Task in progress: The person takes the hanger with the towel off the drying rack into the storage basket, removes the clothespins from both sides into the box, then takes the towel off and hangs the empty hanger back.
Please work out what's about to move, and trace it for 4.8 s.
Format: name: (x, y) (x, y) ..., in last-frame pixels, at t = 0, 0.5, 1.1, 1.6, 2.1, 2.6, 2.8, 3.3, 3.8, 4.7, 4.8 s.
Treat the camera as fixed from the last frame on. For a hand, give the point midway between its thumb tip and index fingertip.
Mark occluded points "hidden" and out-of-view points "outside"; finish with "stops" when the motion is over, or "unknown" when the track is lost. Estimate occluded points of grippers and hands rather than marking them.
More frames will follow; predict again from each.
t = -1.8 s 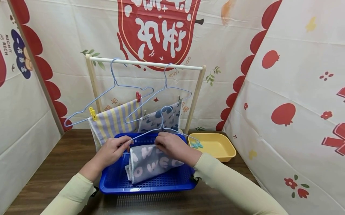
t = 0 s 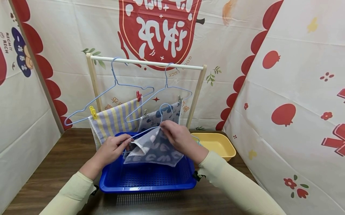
gray towel with pink letters: (154, 148) (156, 145) (158, 140) (161, 140) (167, 139) (165, 147) (161, 151) (153, 160) (152, 168) stops
light blue wire hanger: (160, 125) (161, 120) (162, 117) (161, 118) (160, 125) stops
right hand: (166, 128) (169, 124) (177, 117) (182, 113) (187, 110) (179, 119) (174, 124) (164, 135) (167, 153) (168, 164) (168, 164)

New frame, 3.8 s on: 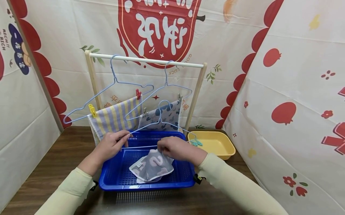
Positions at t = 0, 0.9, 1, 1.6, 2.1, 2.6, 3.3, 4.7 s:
light blue wire hanger: (160, 123) (160, 123) (160, 123) (159, 121) (158, 118) (158, 118) (157, 112) (169, 80)
left hand: (135, 137) (135, 138) (135, 138) (135, 136) (134, 134) (134, 133) (131, 130) (146, 99)
right hand: (167, 152) (168, 163) (168, 162) (167, 154) (184, 147) (188, 147) stops

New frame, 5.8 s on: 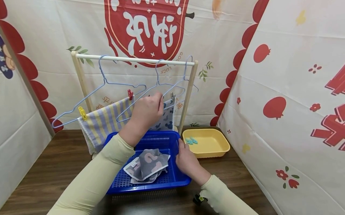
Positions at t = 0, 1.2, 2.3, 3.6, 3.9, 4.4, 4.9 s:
light blue wire hanger: (157, 86) (157, 86) (157, 86) (155, 83) (152, 80) (139, 74) (127, 71)
gray towel with blue Mickey print: (163, 118) (163, 118) (153, 117) (151, 117) (150, 116) (144, 113) (137, 113)
gray clothespin: (172, 96) (172, 96) (172, 96) (170, 96) (170, 94) (165, 88) (160, 87)
gray clothespin: hidden hidden (137, 112) (133, 110) (131, 109) (120, 109) (107, 109)
left hand: (167, 100) (154, 98) (138, 105) (132, 104) (128, 102) (115, 99) (101, 100)

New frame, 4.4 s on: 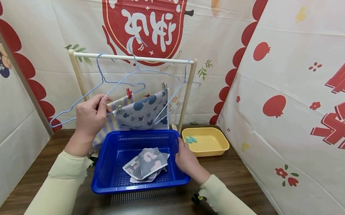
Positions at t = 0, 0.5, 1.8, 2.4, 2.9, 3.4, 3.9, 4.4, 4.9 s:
light blue wire hanger: (138, 72) (125, 70) (126, 87) (134, 103) (144, 110) (144, 114) (145, 117) stops
gray towel with blue Mickey print: (142, 112) (135, 113) (130, 138) (134, 149) (142, 153) (142, 155) (142, 158) stops
gray clothespin: (164, 87) (159, 86) (165, 113) (168, 130) (173, 132) (172, 135) (171, 137) stops
gray clothespin: (119, 108) (105, 108) (93, 123) (98, 132) (111, 135) (114, 139) (115, 142) stops
left hand: (114, 98) (99, 99) (86, 111) (94, 121) (107, 128) (111, 131) (113, 134) stops
right hand: (184, 145) (184, 145) (183, 145) (183, 144) (183, 144) (183, 144) (184, 142) (187, 145) (181, 138)

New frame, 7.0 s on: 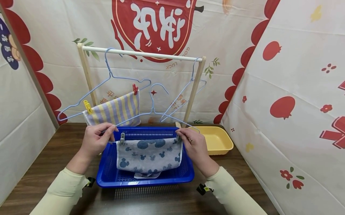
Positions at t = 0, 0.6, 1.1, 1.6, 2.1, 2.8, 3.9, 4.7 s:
gray clothespin: (178, 137) (179, 137) (180, 135) (200, 121) (203, 123) (202, 131) (201, 137) (200, 137)
right hand: (182, 133) (184, 131) (187, 128) (208, 114) (209, 115) (207, 129) (209, 137) (209, 138)

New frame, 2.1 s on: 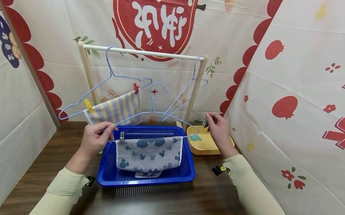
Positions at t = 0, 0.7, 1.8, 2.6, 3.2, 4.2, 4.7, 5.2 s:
gray clothespin: (204, 122) (204, 131) (202, 136) (201, 136) stops
right hand: (210, 115) (208, 128) (210, 137) (210, 137) (208, 137) (207, 116) (196, 117) (159, 132)

